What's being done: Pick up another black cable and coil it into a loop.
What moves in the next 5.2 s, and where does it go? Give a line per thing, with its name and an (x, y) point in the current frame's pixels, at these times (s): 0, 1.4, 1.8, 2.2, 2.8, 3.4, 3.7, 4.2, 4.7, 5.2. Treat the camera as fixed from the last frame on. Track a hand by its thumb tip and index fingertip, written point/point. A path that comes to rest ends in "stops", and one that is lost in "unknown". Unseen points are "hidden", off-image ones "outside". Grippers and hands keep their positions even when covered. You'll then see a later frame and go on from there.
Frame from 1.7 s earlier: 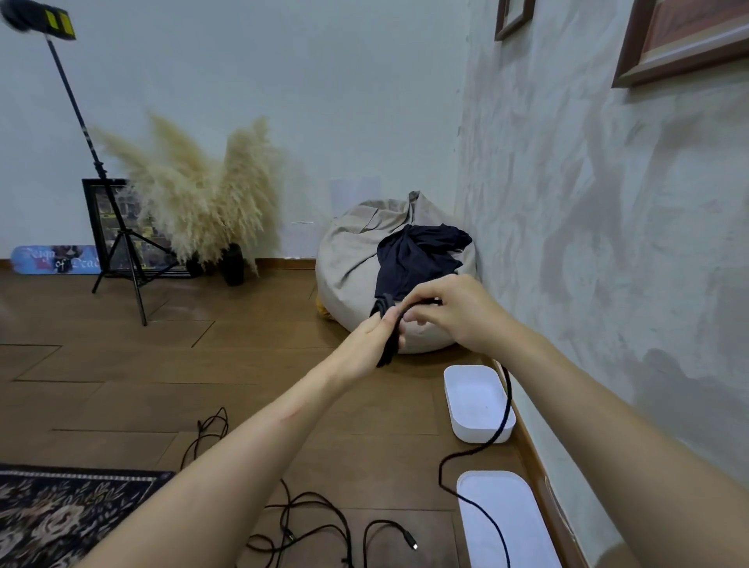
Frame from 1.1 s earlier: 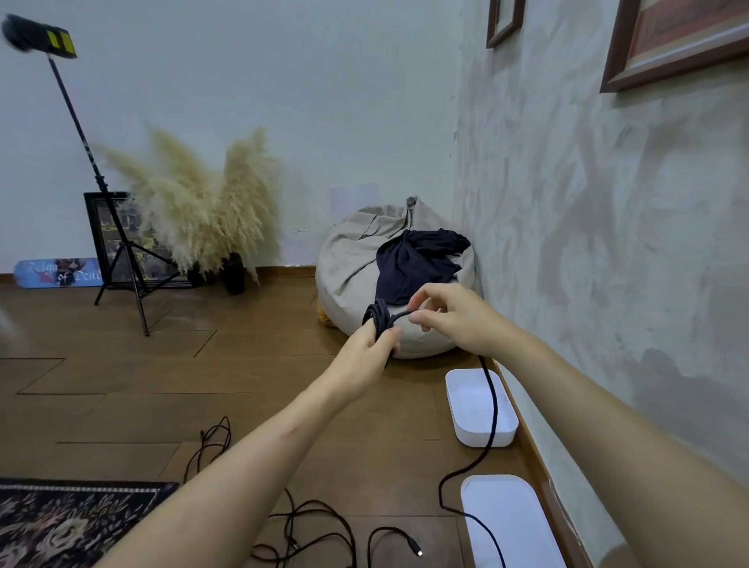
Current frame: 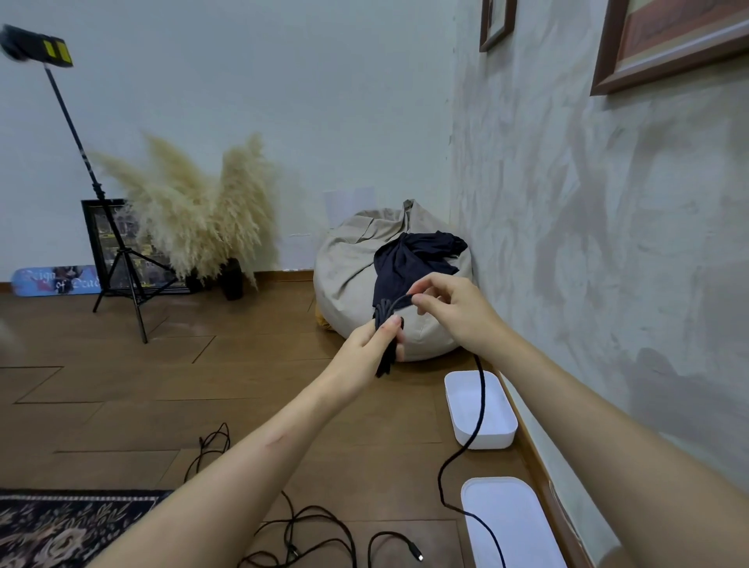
black cable: (386, 333) (365, 309) (338, 302) (376, 344) (387, 349) (388, 349) (395, 338) (353, 333) (366, 339) (381, 332)
left hand: (401, 313)/(407, 341) (368, 283)/(380, 303) (358, 290)/(362, 314) (384, 317)/(404, 343) (410, 341)/(406, 357) (406, 329)/(410, 358) (409, 330)/(412, 344) (364, 313)/(370, 338) (379, 317)/(384, 346) (392, 312)/(393, 344)
right hand: (413, 295)/(409, 298) (363, 350)/(354, 351) (373, 371)/(377, 387) (391, 338)/(388, 341) (399, 321)/(399, 324) (405, 301)/(400, 307) (411, 302)/(402, 305) (423, 327)/(418, 330) (404, 321)/(396, 294) (409, 303)/(401, 305)

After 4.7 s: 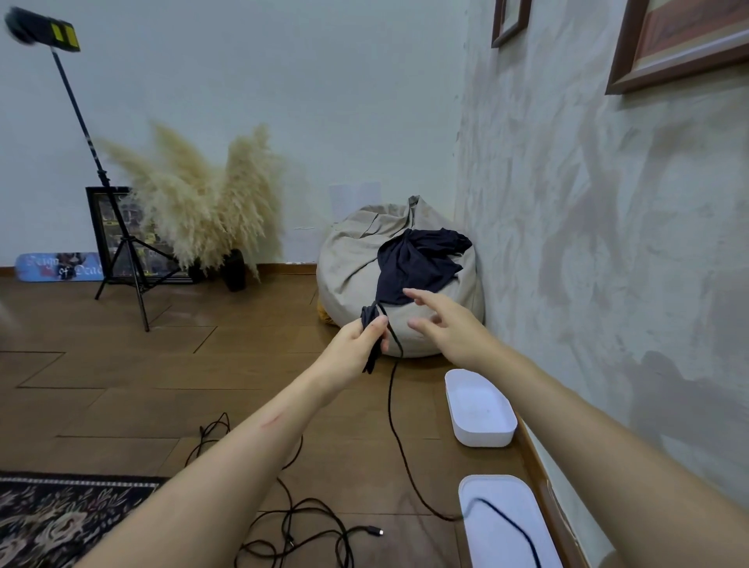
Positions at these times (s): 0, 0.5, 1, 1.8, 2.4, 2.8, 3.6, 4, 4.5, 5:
black cable: (372, 334) (387, 327) (368, 309) (355, 314) (374, 328) (379, 330) (393, 327) (377, 319) (336, 298) (371, 320)
left hand: (386, 312)/(390, 342) (400, 308)/(399, 339) (380, 287)/(386, 305) (372, 306)/(376, 317) (391, 316)/(391, 340) (395, 325)/(393, 350) (403, 309)/(410, 338) (385, 288)/(396, 316) (350, 285)/(357, 303) (385, 299)/(399, 318)
right hand: (409, 317)/(402, 290) (415, 299)/(408, 301) (376, 329)/(358, 308) (384, 327)/(383, 336) (401, 306)/(407, 309) (401, 294)/(398, 297) (412, 299)/(395, 296) (391, 323)/(373, 323) (357, 367)/(352, 381) (389, 311)/(384, 317)

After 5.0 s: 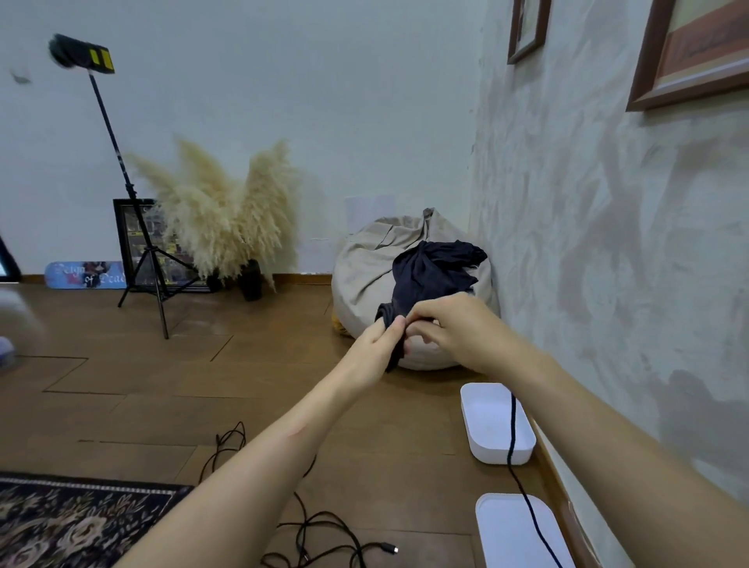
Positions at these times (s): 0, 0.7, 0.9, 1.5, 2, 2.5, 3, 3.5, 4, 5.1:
black cable: (392, 334) (384, 336) (399, 353) (413, 347) (394, 359) (396, 357) (372, 324) (339, 312) (396, 346) (402, 350)
left hand: (407, 312)/(420, 331) (402, 349)/(403, 355) (414, 351)/(412, 368) (426, 330)/(428, 361) (403, 331)/(413, 371) (402, 331)/(413, 367) (380, 299)/(388, 318) (360, 312)/(359, 331) (408, 321)/(410, 361) (417, 333)/(417, 362)
right hand: (410, 325)/(405, 331) (407, 320)/(406, 319) (409, 324)/(410, 322) (427, 302)/(426, 297) (418, 306)/(412, 307) (411, 317)/(401, 319) (378, 354)/(362, 351) (391, 400)/(399, 413) (410, 321)/(407, 331) (422, 310)/(415, 312)

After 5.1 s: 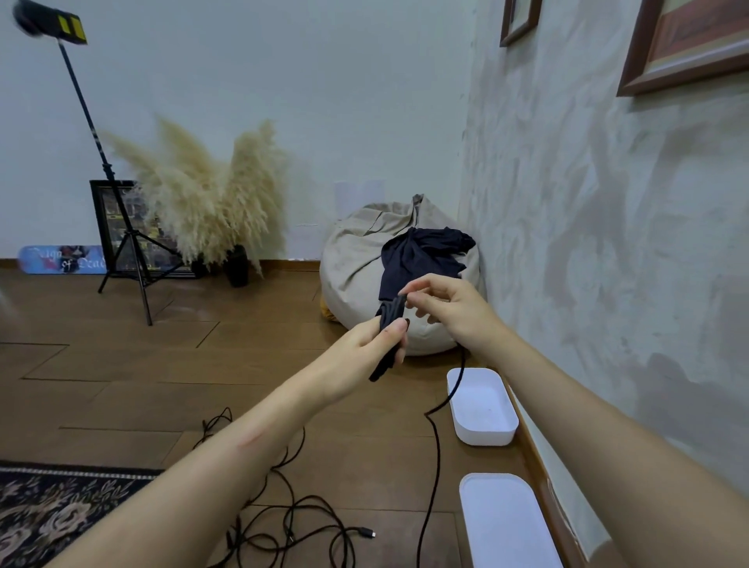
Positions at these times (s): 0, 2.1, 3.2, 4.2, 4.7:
black cable: (390, 334) (389, 342) (407, 352) (374, 312) (344, 304)
left hand: (405, 317)/(405, 346) (391, 314)/(396, 350) (421, 330)/(422, 365) (387, 280)/(396, 308) (360, 286)/(364, 307)
right hand: (411, 295)/(403, 297) (397, 318)/(408, 315) (417, 304)/(412, 308) (373, 348)/(361, 350) (376, 368)/(376, 378)

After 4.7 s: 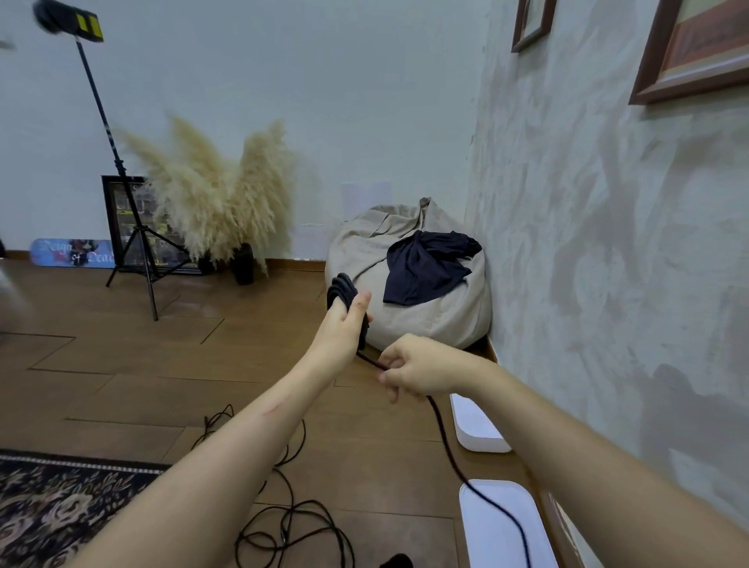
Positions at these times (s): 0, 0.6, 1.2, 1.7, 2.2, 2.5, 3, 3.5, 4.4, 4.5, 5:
black cable: (349, 305) (384, 347) (397, 352) (408, 356) (400, 347) (397, 339) (390, 332) (370, 320) (378, 345) (377, 342) (371, 348)
left hand: (366, 288)/(369, 309) (400, 324)/(406, 349) (415, 333)/(411, 364) (428, 339)/(423, 369) (417, 324)/(420, 358) (410, 313)/(417, 347) (403, 295)/(414, 329) (374, 283)/(384, 309) (398, 310)/(409, 341) (409, 326)/(408, 337) (403, 360)/(406, 348)
right hand: (379, 369)/(379, 380) (418, 351)/(415, 351) (420, 318)/(418, 319) (430, 310)/(427, 311) (426, 307)/(414, 310) (422, 303)/(415, 306) (401, 331)/(378, 334) (378, 385)/(371, 389) (397, 340)/(383, 345) (399, 336)/(385, 343) (392, 348)/(382, 339)

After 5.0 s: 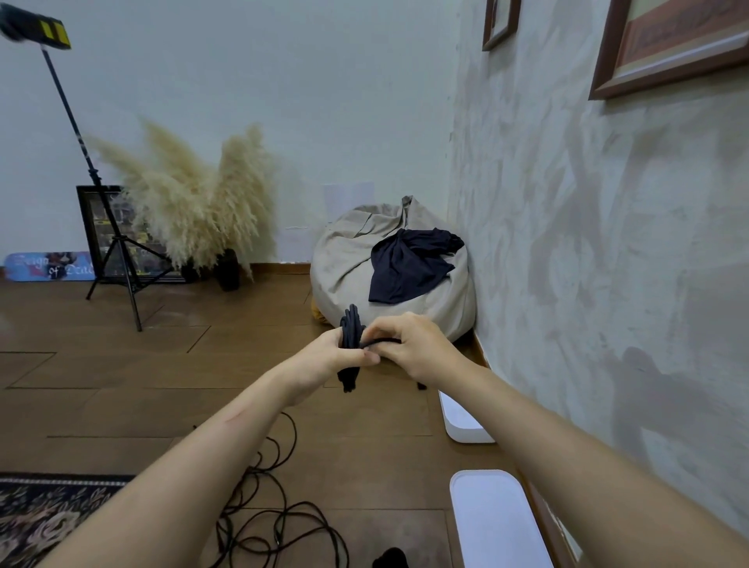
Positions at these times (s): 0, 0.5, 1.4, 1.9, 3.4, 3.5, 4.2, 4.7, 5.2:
black cable: (350, 347) (373, 360) (400, 339) (390, 332) (370, 343) (374, 346) (383, 427) (387, 494) (390, 495)
left hand: (381, 356)/(384, 345) (394, 375)/(393, 368) (419, 348)/(411, 351) (401, 337)/(395, 349) (380, 344)/(364, 355) (385, 352)/(369, 355) (392, 428)/(382, 425) (376, 492)/(379, 481) (380, 504)/(380, 490)
right hand: (370, 345)/(360, 338) (396, 355)/(370, 307) (415, 345)/(397, 329) (404, 339)/(383, 321) (371, 336)/(370, 352) (359, 341)/(368, 358) (378, 420)/(384, 416) (389, 487)/(387, 491) (390, 486)/(393, 466)

